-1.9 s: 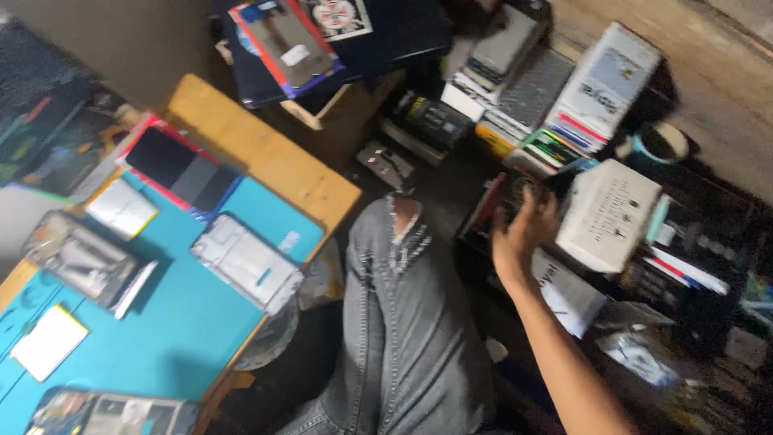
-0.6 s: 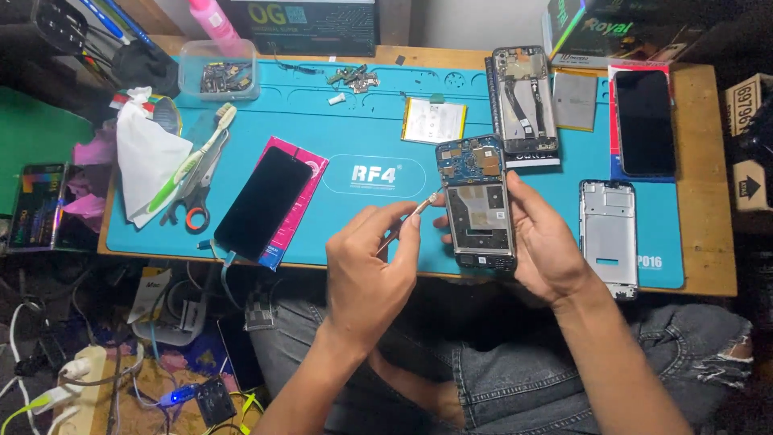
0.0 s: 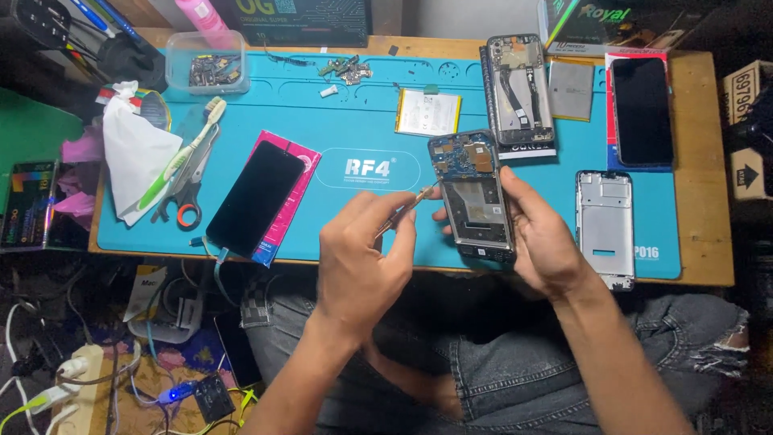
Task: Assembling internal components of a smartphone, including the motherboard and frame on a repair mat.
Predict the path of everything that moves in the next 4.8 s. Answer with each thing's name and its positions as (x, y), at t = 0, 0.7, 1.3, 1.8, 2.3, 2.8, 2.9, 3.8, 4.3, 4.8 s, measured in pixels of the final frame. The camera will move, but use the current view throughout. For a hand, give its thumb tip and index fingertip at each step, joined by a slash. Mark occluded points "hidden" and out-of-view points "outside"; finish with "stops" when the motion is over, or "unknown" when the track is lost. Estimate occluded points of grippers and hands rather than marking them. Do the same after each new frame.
dark phone chassis with screen: (472, 197) (479, 198) (479, 200) (479, 200) (488, 203) (487, 201) (488, 202) (492, 204) stops
small metal screwdriver: (400, 214) (416, 204) (413, 210) (417, 208) (411, 211) (424, 209) (426, 209) (410, 190) (413, 188) (422, 179)
blue motherboard: (464, 156) (466, 159) (465, 162) (466, 161) (481, 160) (476, 158) (475, 159) (481, 165) stops
small black speaker module: (484, 254) (497, 251) (497, 254) (497, 255) (494, 263) (499, 259) (501, 261) stops
left hand: (407, 210)/(417, 199) (419, 209)/(416, 211) (424, 208)/(417, 206) (426, 205)/(417, 203) (413, 216)/(413, 192) (435, 210)/(438, 197) (436, 208)/(440, 199) (419, 184)/(425, 173) (420, 181)/(426, 170) (417, 187)/(427, 175)
right hand: (503, 161)/(440, 184) (500, 170)/(447, 197) (500, 168)/(446, 190) (501, 170)/(447, 191) (516, 163)/(456, 187) (515, 163)/(455, 185) (514, 163)/(456, 188) (522, 173)/(460, 195) (522, 172)/(458, 193) (517, 181)/(460, 209)

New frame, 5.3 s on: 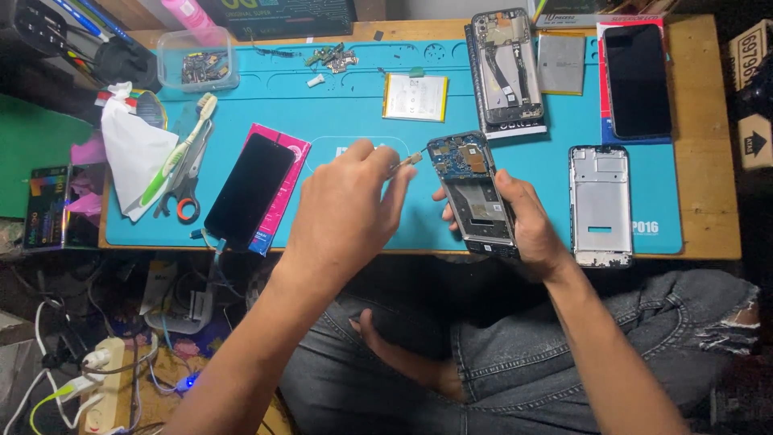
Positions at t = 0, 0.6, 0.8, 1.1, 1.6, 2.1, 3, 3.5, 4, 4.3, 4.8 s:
dark phone chassis with screen: (473, 195) (474, 197) (475, 196) (477, 193) (477, 191) (480, 187) (484, 185) (486, 185) (485, 185) stops
small metal screwdriver: (401, 168) (409, 161) (411, 161) (405, 164) (412, 156) (385, 171) (407, 183) (420, 191) stops
blue motherboard: (460, 157) (460, 157) (462, 156) (465, 154) (466, 152) (473, 144) (478, 142) (479, 144) (477, 146) stops
left hand: (400, 178)/(394, 169) (400, 174)/(394, 164) (401, 169)/(395, 171) (400, 171)/(395, 165) (403, 165)/(398, 170) (380, 186)/(384, 143) (372, 186)/(369, 186) (422, 196)/(427, 194) (425, 195)/(429, 189) (422, 199)/(428, 191) (430, 195)/(411, 201)
right hand: (496, 169)/(449, 205) (497, 169)/(449, 201) (499, 168)/(449, 201) (501, 165)/(449, 199) (503, 164)/(448, 195) (512, 153)/(447, 181) (519, 150)/(451, 177) (517, 155)/(452, 178) (519, 158)/(454, 182) (517, 160)/(452, 185) (515, 164)/(450, 172)

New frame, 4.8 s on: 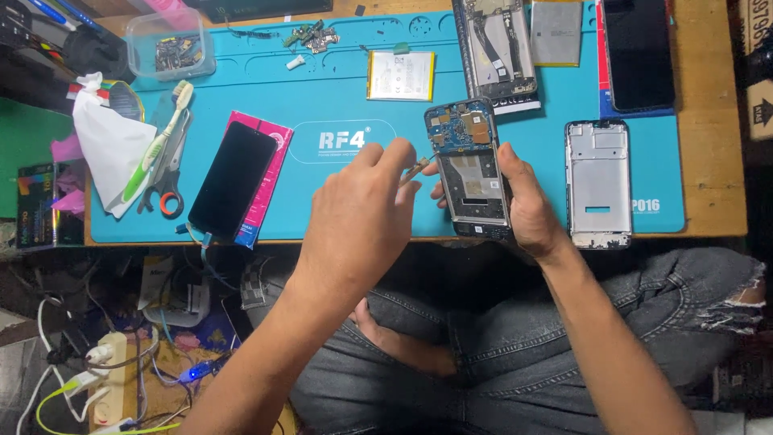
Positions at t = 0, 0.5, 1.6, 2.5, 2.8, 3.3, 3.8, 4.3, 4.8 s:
small metal screwdriver: (408, 176) (378, 170) (417, 145) (336, 176) (337, 187) (325, 200) (319, 214) (313, 204) (290, 185)
blue motherboard: (460, 127) (463, 121) (460, 129) (379, 159) (376, 171) (380, 162) (371, 155) (369, 150) (451, 146)
left hand: (416, 178)/(395, 185) (378, 187)/(384, 138) (437, 159)/(431, 130) (370, 185)/(353, 163) (367, 198)/(351, 174) (353, 197)/(340, 167) (339, 188)/(350, 176) (343, 175)/(346, 168) (299, 191)/(310, 166)
right hand: (503, 142)/(437, 153) (507, 136)/(435, 159) (499, 140)/(450, 154) (483, 142)/(471, 135) (465, 157)/(471, 135) (389, 161)/(397, 148) (380, 157)/(385, 142) (380, 155)/(381, 139) (461, 156)/(468, 145)

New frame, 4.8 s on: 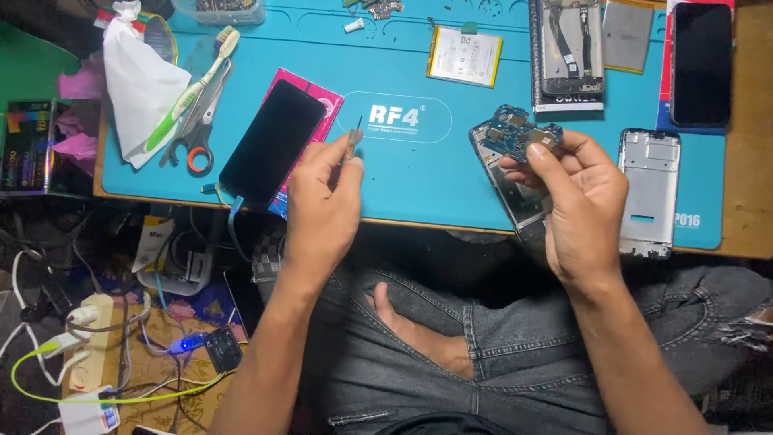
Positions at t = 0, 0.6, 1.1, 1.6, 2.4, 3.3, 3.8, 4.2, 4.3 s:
small metal screwdriver: (347, 155) (359, 155) (359, 180) (394, 149) outside (431, 197) (401, 108) stops
blue motherboard: (522, 135) (587, 132) (556, 152) (558, 174) (571, 175) (514, 205) (496, 198) (502, 187) (505, 179)
left hand: (357, 162)/(369, 138) (378, 158)/(378, 159) (381, 181)/(379, 181) (411, 152)/(411, 148) outside/(470, 6) (499, 174)/(492, 177) (397, 127)/(405, 94) (398, 115)/(404, 97) (401, 113)/(406, 97)
right hand: (533, 147)/(539, 137) (595, 144)/(603, 142) (567, 163)/(580, 160) (569, 191)/(567, 195) (594, 194)/(588, 191) (556, 215)/(567, 182) (561, 182)/(500, 157) (546, 185)/(504, 155) (542, 180)/(508, 149)

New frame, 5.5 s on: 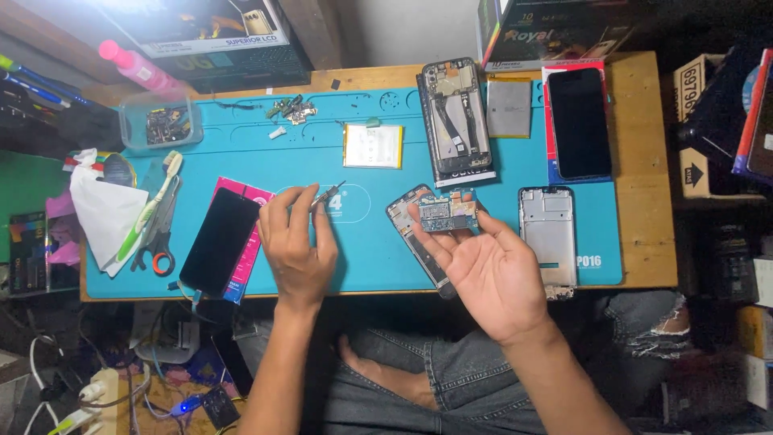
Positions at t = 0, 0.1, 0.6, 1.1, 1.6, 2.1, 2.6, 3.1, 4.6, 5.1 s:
dark phone chassis with screen: (425, 239) (425, 239) (425, 239) (425, 239) (425, 239) (425, 239) (425, 239) (425, 239) (446, 243) (409, 241)
small metal screwdriver: (321, 202) (319, 204) (308, 211) stops
blue motherboard: (447, 214) (447, 212) (427, 217) (411, 239) (418, 249) (461, 252) (490, 209) (484, 205) stops
small black speaker module: (461, 282) (461, 282) (461, 282) (461, 282) (461, 282) (461, 282) (461, 282) (461, 282) (470, 283) (424, 284)
left hand: (316, 203)/(315, 187) (315, 203)/(315, 188) (399, 257)/(374, 222) (389, 263)/(381, 235) (399, 269)/(392, 242) (411, 262)/(408, 242) (365, 250)/(358, 236) (396, 256)/(371, 228) (462, 298)/(391, 206) (410, 278)/(393, 235)
right hand: (476, 209)/(443, 182) (474, 205)/(443, 176) (446, 219)/(432, 202) (434, 261)/(444, 231) (435, 281)/(445, 235) (484, 278)/(502, 241) (514, 229)/(513, 202) (507, 224)/(503, 195) (528, 273)/(585, 226) (512, 269)/(553, 232)

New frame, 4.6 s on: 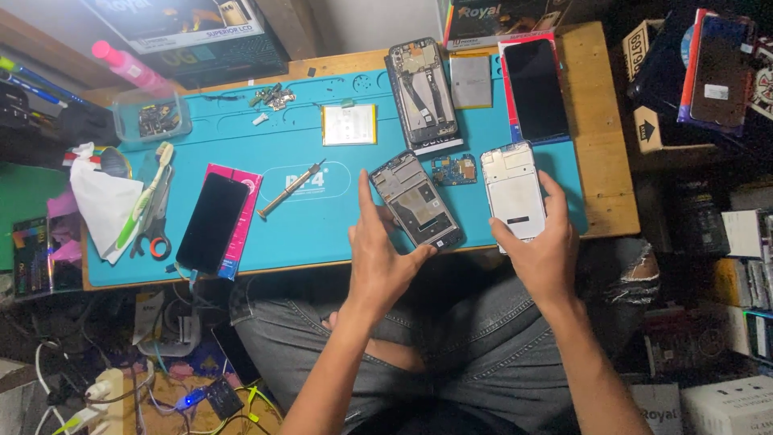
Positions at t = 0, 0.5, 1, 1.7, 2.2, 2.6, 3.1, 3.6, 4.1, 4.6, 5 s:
dark phone chassis with screen: (417, 204) (388, 208) (385, 212) (399, 195) (395, 171) (387, 167) (386, 169) (378, 167) (376, 179) (405, 174) (410, 175)
small black speaker module: (443, 243) (401, 251) (397, 258) (411, 250) (396, 226) (392, 219) (392, 223) (394, 224) (400, 232) (325, 235) (334, 238)
left hand: (433, 251)/(361, 170) (385, 239)/(368, 203) (375, 242)/(359, 204) (374, 228)/(362, 199) (376, 234)/(367, 217) (371, 228)/(366, 214) (381, 234)/(371, 217) (391, 230)/(385, 219) (389, 238)/(383, 234) (317, 220)/(331, 201) (312, 223)/(351, 204)
right hand: (492, 224)/(538, 176) (477, 222)/(512, 186) (495, 223)/(547, 183) (428, 172)/(379, 189) (407, 159)/(364, 163) (398, 154)/(358, 159) (397, 153)/(354, 165) (392, 152)/(349, 164) (387, 161)/(354, 174) (417, 160)/(377, 162) (428, 161)/(386, 160)

